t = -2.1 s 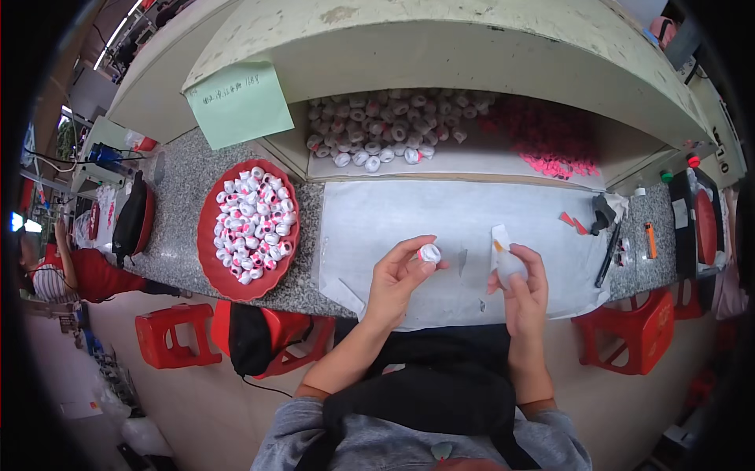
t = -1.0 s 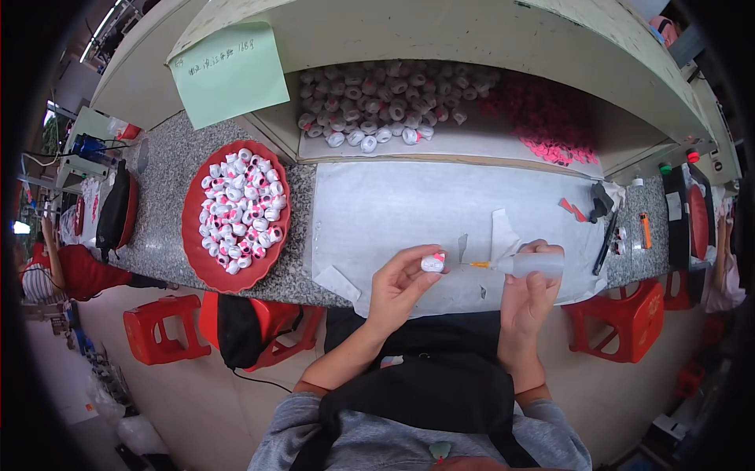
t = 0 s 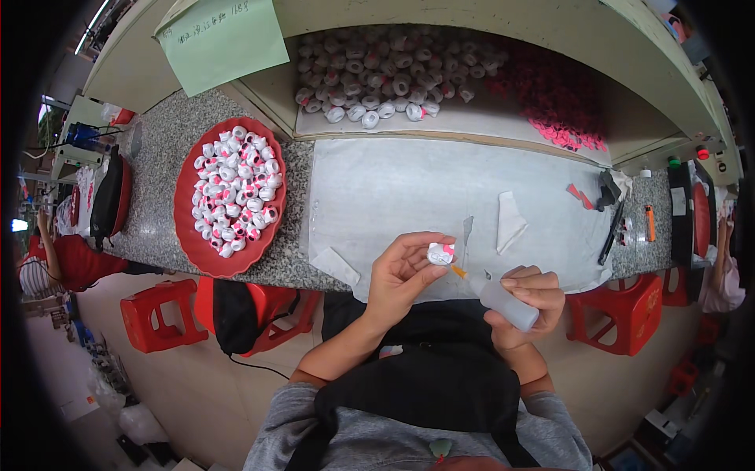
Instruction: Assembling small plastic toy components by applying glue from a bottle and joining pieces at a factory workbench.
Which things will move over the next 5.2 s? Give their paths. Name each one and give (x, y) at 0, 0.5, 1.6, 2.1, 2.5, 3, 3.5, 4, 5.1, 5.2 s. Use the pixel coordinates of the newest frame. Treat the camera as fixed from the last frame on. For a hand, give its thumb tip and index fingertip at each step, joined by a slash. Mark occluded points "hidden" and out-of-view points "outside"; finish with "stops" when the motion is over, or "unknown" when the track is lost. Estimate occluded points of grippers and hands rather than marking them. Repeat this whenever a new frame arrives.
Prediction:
glue bottle with orange nozzle: (505, 303) (559, 263) (598, 256) (588, 230) (578, 234) (588, 241) (587, 268) hidden (538, 250) (544, 251)
white and pink toy head: (440, 253) (453, 178) hidden hidden hidden hidden hidden hidden (424, 236) (424, 237)
dark grey cloth: (608, 190) (608, 190) (603, 177) (610, 207) (590, 211) (608, 223) (648, 176) (601, 183) stops
left hand: (444, 271)/(438, 236) (455, 193)/(452, 170) (601, 174)/(589, 172) (591, 205)/(592, 214) (573, 218)/(578, 214) (597, 224)/(602, 220) (641, 170)/(643, 167) (545, 147)/(553, 138) (424, 249)/(428, 223) (426, 253)/(422, 221)
right hand: (475, 317)/(518, 292) (551, 271)/(571, 265) (596, 257)/(595, 240) (590, 233)/(582, 224) (580, 235)/(568, 230) (593, 242)/(581, 238) (589, 267)/(576, 270) (581, 260)/(569, 258) (532, 266)/(552, 246) (544, 259)/(563, 240)

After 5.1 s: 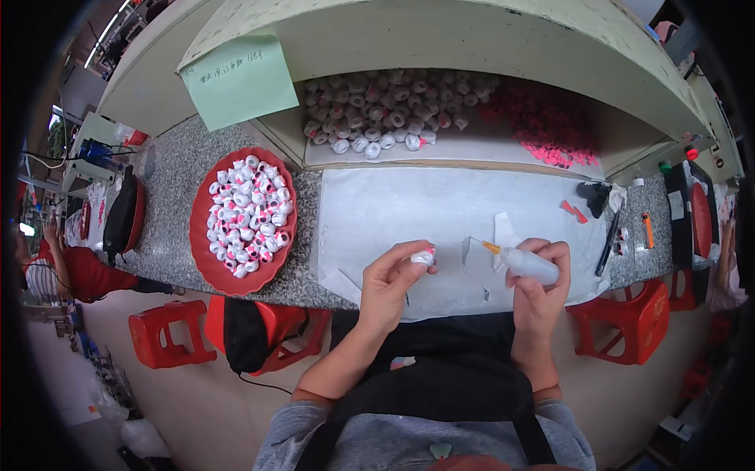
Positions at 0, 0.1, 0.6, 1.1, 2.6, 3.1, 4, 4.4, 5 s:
glue bottle with orange nozzle: (526, 264) (531, 265) (502, 315) (498, 319) (501, 323) (499, 320) (496, 322) stops
white and pink toy head: (422, 257) (422, 257) (439, 272) (441, 275) stops
left hand: (423, 268)/(426, 244) (424, 272)/(419, 243) (439, 288)/(434, 255) (441, 290)/(437, 259) (443, 294)/(440, 265) (445, 296)/(439, 266) (444, 297)/(440, 269) stops
right hand: (520, 279)/(540, 259) (531, 272)/(550, 253) (477, 337)/(519, 305) (468, 342)/(513, 309) (477, 342)/(518, 317) (475, 342)/(518, 315) (471, 342)/(511, 315) (470, 342)/(513, 315) (466, 343)/(505, 317)

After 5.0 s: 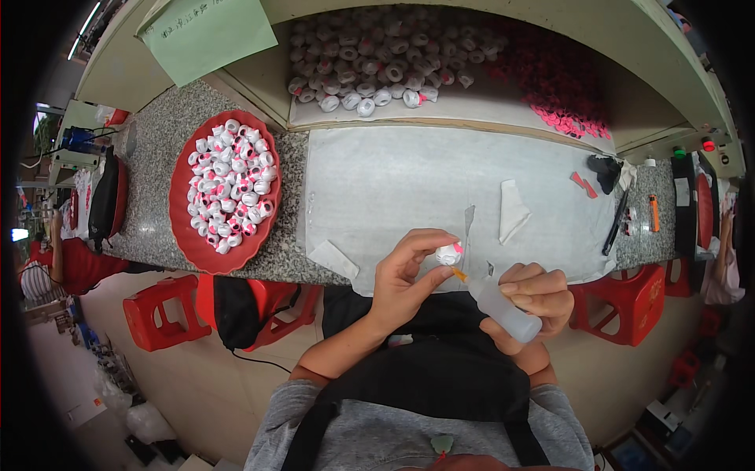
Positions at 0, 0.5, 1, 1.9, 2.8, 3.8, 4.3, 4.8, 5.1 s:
glue bottle with orange nozzle: (505, 310) (544, 240) (534, 204) (516, 154) (499, 246) (488, 260) stops
white and pink toy head: (448, 253) (410, 231) (399, 233) (422, 227) (439, 239) (451, 264) (452, 268) (454, 266) (452, 262)
small pink and black plastic piece: hidden hidden hidden (487, 155) (446, 255) (459, 268) (458, 272) (460, 270) (459, 266)
left hand: (451, 272)/(451, 241) (418, 251)/(407, 218) (405, 249)/(392, 217) (429, 243)/(418, 211) (439, 255)/(436, 228) (445, 276)/(450, 253) (446, 279)/(447, 262) (443, 278)/(450, 255) (443, 273)/(451, 249)
right hand: (475, 329)/(520, 302) (525, 250)/(559, 230) (520, 87)/(506, 66) (493, 164)/(490, 156) (462, 254)/(466, 251) (453, 279)/(452, 247) stops

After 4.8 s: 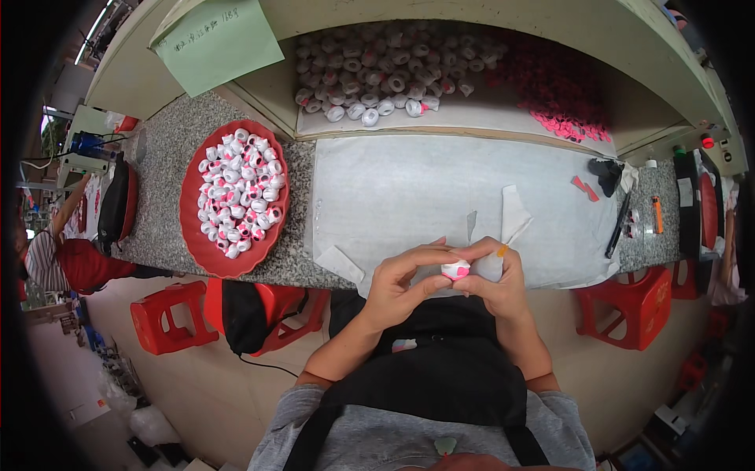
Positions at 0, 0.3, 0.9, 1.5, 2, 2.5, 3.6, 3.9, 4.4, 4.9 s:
glue bottle with orange nozzle: (490, 265) (488, 266) (489, 264) (497, 242) (523, 248) (521, 244) (514, 304) stops
white and pink toy head: hidden hidden hidden hidden hidden (438, 209) (445, 242) (447, 250) (450, 254) (453, 257)
left hand: (445, 282)/(451, 259) (445, 277)/(452, 253) (446, 277)/(450, 254) (419, 116)/(423, 89) (481, 69)/(488, 51) (434, 222)/(425, 197) unknown
right hand: (458, 282)/(457, 258) (456, 279)/(455, 253) (453, 279)/(451, 256) (472, 252)/(469, 220) (505, 257)/(513, 222) (517, 259)/(527, 228) (483, 326)/(530, 295) stops

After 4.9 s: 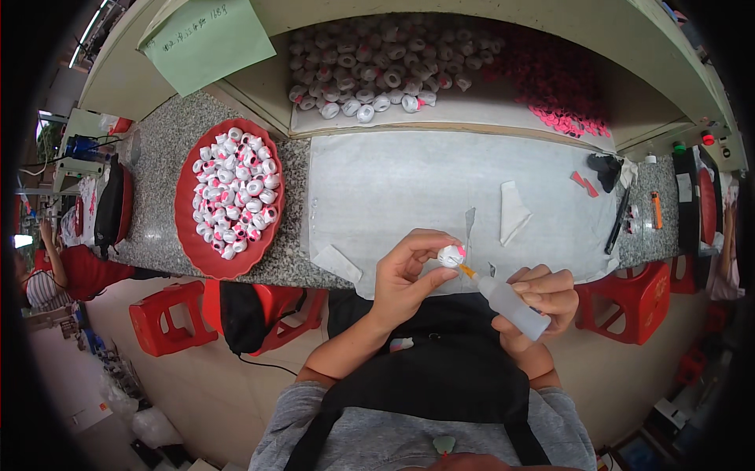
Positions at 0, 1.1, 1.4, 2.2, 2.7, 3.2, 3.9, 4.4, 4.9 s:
glue bottle with orange nozzle: (513, 307) (545, 254) (542, 112) (499, 246) (493, 254) (486, 263) (486, 267) (482, 268) (503, 233)
white and pink toy head: (452, 256) (416, 230) (407, 225) (435, 238) (439, 247) (452, 270) (451, 267) (447, 272) (374, 192)
small pink and black plastic piece: hidden hidden hidden (447, 254) (446, 253) (459, 274) (457, 271) (452, 276) hidden
left hand: (453, 274)/(447, 243) (419, 245)/(406, 215) (411, 239)/(397, 210) (433, 254)/(427, 230) (438, 264)/(436, 236) (442, 280)/(447, 260) (442, 281)/(449, 256) (438, 281)/(442, 258) (423, 138)/(425, 112)
right hand: (485, 326)/(531, 298) (521, 257)/(555, 241) (531, 118)/(539, 107) (460, 255)/(467, 249) (454, 259)/(462, 248) (451, 284)/(456, 256) (453, 282)/(453, 255) (451, 281)/(447, 256) (478, 235)/(477, 214)

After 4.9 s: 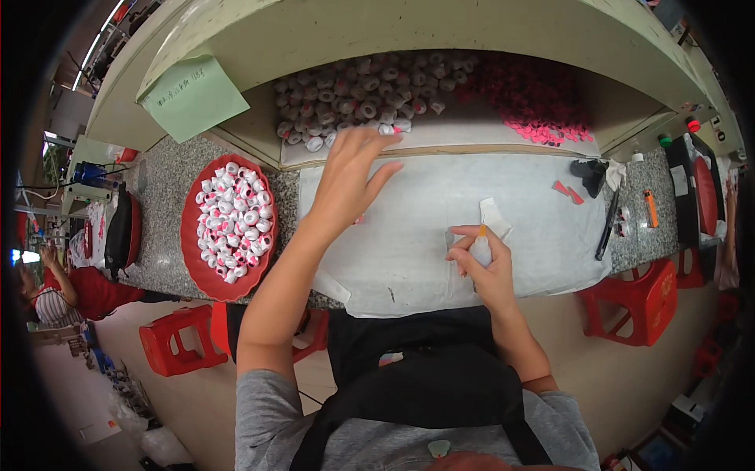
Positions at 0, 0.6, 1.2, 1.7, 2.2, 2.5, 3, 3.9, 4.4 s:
glue bottle with orange nozzle: (480, 250) (465, 267) (471, 260) (464, 267) (470, 273) (503, 281) (484, 321) (475, 327) (479, 326)
white and pink toy head: hidden hidden hidden hidden (393, 239) (403, 262) (414, 272) (417, 274) (420, 276)
white and pink toy head: hidden hidden (385, 200) (385, 256) stops
left hand: (395, 165)/(394, 140) (466, 35)/(457, 40) (461, 114)/(462, 101) (457, 104)/(455, 94) (390, 248)/(393, 223) (404, 273)/(407, 246) (417, 290)/(412, 257) (421, 293)/(415, 258) (422, 294)/(416, 259)
right hand: (455, 253)/(453, 233) (442, 269)/(441, 250) (447, 263)/(446, 244) (440, 269)/(439, 252) (468, 288)/(466, 257) (494, 293)/(502, 266) (458, 339)/(497, 311) (449, 347)/(488, 319) (453, 346)/(493, 320)

